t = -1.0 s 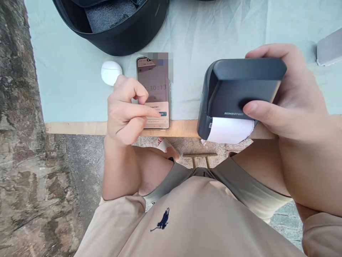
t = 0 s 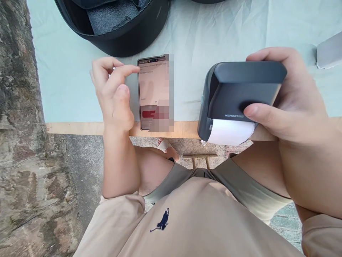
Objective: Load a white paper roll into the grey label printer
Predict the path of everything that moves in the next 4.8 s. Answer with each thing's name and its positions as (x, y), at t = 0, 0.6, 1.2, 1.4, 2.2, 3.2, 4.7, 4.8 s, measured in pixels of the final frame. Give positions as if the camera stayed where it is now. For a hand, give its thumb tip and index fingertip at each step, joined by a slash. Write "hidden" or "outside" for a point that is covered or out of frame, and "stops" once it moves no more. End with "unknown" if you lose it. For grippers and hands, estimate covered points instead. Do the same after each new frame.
left hand: (121, 87)/(139, 68) (120, 89)/(145, 88) (119, 87)/(144, 87) (119, 90)/(143, 87) (117, 84)/(144, 89) (117, 85)/(144, 86) (160, 68)/(166, 58) (146, 66)/(161, 61)

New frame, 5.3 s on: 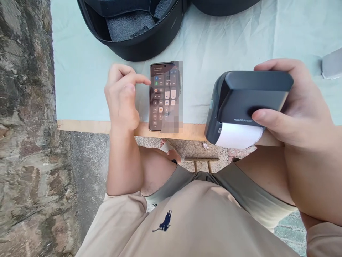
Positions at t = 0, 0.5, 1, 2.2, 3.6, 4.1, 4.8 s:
left hand: (130, 82)/(154, 83) (135, 100)/(157, 108) (131, 93)/(153, 79) (171, 116)/(162, 81) (158, 96)/(161, 69) (156, 113)/(171, 91) (128, 86)/(143, 85)

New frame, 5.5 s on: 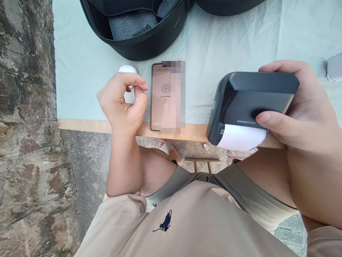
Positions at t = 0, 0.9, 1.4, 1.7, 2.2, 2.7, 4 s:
left hand: (136, 95)/(145, 86) (136, 96)/(147, 89) (136, 94)/(147, 87) (137, 96)/(145, 86) (140, 97)/(146, 86) (143, 95)/(144, 83) (132, 80)/(145, 73)

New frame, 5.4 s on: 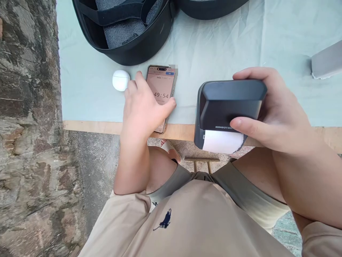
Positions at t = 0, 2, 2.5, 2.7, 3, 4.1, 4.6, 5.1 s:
grey label printer: (229, 113) (229, 114) (227, 113) (228, 114) (257, 101) (233, 74) (224, 82) (219, 82)
smartphone: (161, 94) hidden (106, 91) (105, 96) stops
thick white paper roll: hidden hidden hidden hidden hidden (226, 92) (219, 99) outside
right hand: (227, 125)/(232, 81) (228, 124)/(229, 81) (226, 124)/(230, 80) (230, 121)/(235, 81) (288, 110)/(283, 54) unknown

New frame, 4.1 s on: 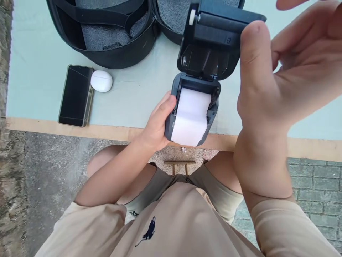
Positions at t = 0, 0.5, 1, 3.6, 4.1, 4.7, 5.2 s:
grey label printer: (197, 96) (192, 100) (189, 99) (185, 109) (185, 99) (188, 98) (195, 100)
thick white paper roll: (193, 109) (190, 112) (262, 90) (220, 108) stops
thin white paper roll: (267, 92) (267, 92) hidden (202, 102) (181, 103) (187, 115) (194, 118)
left hand: (173, 93)/(188, 94) (174, 96)/(188, 97) (161, 93)/(191, 97) (170, 102)/(181, 102) (173, 103)/(178, 97) (186, 115)/(185, 99) (192, 127)/(175, 80)
right hand: (266, 10)/(219, 28) (196, 108)/(193, 101) (260, 85)/(239, 79) (205, 109)/(201, 76) (195, 104)/(189, 103) (197, 124)/(195, 115) (228, 83)/(247, 6)

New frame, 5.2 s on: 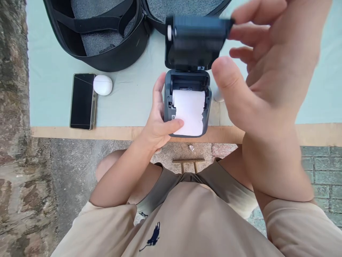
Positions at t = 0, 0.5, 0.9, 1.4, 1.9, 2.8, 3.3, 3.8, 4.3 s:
grey label printer: (188, 89) (185, 101) (184, 105) (189, 103) (191, 93) (188, 92) stops
thick white paper roll: (218, 94) (218, 94) (218, 94) (218, 94) (218, 94) (218, 94) (218, 94) (218, 94) (239, 80)
thin white paper roll: (189, 109) (181, 128) (180, 134) (185, 130) (187, 110) hidden hidden (263, 72) hidden
left hand: (188, 119)/(168, 73) (170, 101)/(173, 78) (173, 99)/(185, 94) (162, 88)/(185, 92) (170, 90)/(189, 98) (161, 90)/(187, 92) (160, 86)/(190, 92) (161, 86)/(191, 89) (161, 87)/(188, 87)
right hand: (219, 63)/outside (196, 105)/(187, 85) (195, 113)/(185, 96) (199, 120)/(197, 92) (231, 87)/(226, 91) unknown

